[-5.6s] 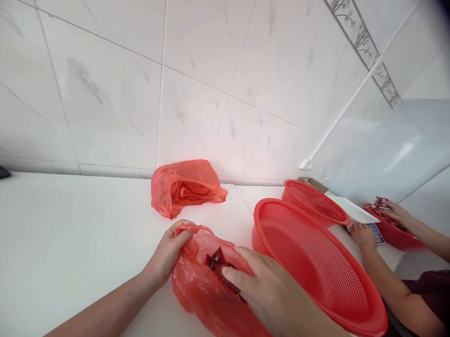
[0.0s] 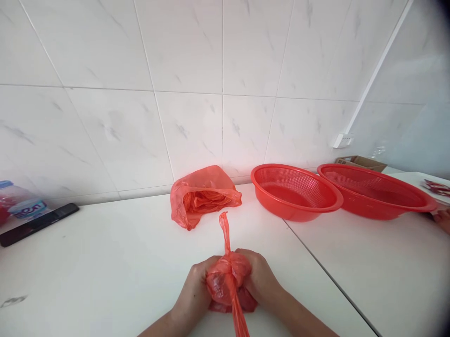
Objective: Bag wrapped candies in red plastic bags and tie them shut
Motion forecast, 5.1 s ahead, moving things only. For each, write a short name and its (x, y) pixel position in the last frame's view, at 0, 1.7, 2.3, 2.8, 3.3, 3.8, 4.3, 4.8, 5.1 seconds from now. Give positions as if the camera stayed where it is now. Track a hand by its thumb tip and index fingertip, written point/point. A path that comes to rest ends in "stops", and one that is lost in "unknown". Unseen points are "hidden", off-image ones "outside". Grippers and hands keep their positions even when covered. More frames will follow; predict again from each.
red plastic bag with dark red candies: (230, 281) (49, 308) (26, 296) stops
thin red plastic bag: hidden hidden hidden hidden (232, 258) (261, 280) (260, 265) (231, 232) (234, 231)
red bag stuffed with spare bags: (204, 195) (204, 195) (204, 195) (206, 195) (232, 214) (208, 195) stops
left hand: (222, 271)/(229, 280) (40, 317)/(70, 293) (203, 238)/(210, 223) (225, 203)/(223, 199) (241, 243)/(243, 244) (220, 209)/(223, 200) (260, 286)/(261, 254) (224, 232)/(229, 232) (216, 228)/(222, 225)

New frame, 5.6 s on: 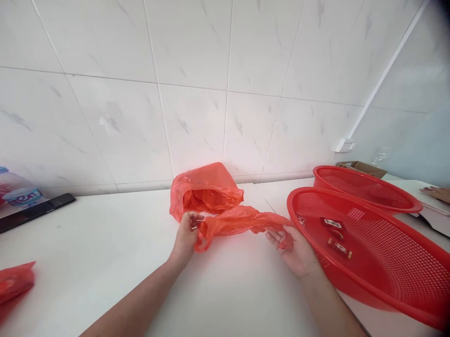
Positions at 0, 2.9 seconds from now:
thin red plastic bag: (239, 223) (255, 291)
right hand: (280, 224)/(280, 224) (263, 247)/(254, 240)

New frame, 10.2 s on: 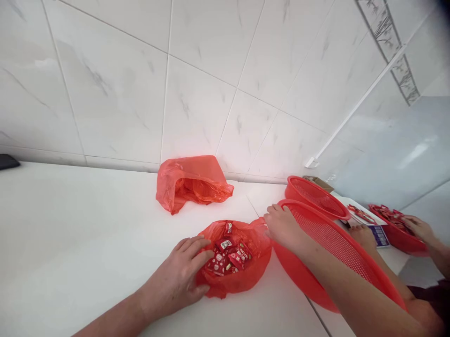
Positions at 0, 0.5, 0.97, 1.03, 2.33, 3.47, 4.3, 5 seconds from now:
thin red plastic bag: (232, 257) (249, 227) (273, 250) (270, 259) (249, 255) (235, 259) (230, 259) (235, 266)
left hand: (200, 278)/(215, 261) (185, 211)/(198, 207) (195, 228)/(210, 227) (189, 251)/(206, 244) (216, 262)/(219, 229) (229, 230)/(231, 229) unknown
right hand: (267, 228)/(266, 225) (316, 190)/(311, 197) (331, 233)/(319, 224) (328, 242)/(316, 233) (264, 273)/(279, 232) (244, 225)/(240, 232) (226, 245)/(222, 238) (248, 228)/(227, 225)

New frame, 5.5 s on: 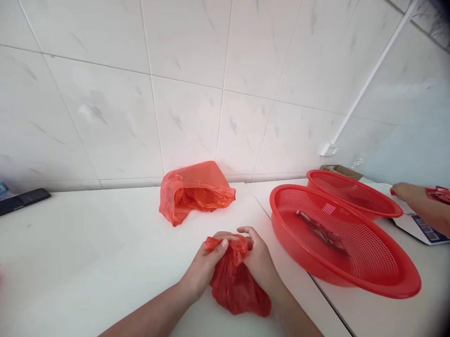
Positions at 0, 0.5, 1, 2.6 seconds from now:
thin red plastic bag: (234, 278) (246, 276) (260, 288) (16, 293)
left hand: (228, 240)/(239, 239) (238, 272)/(249, 256) (260, 325)/(269, 289) (214, 224)/(223, 213)
right hand: (234, 247)/(235, 235) (256, 234)/(247, 225) (253, 232)/(250, 225) (249, 234)/(245, 232)

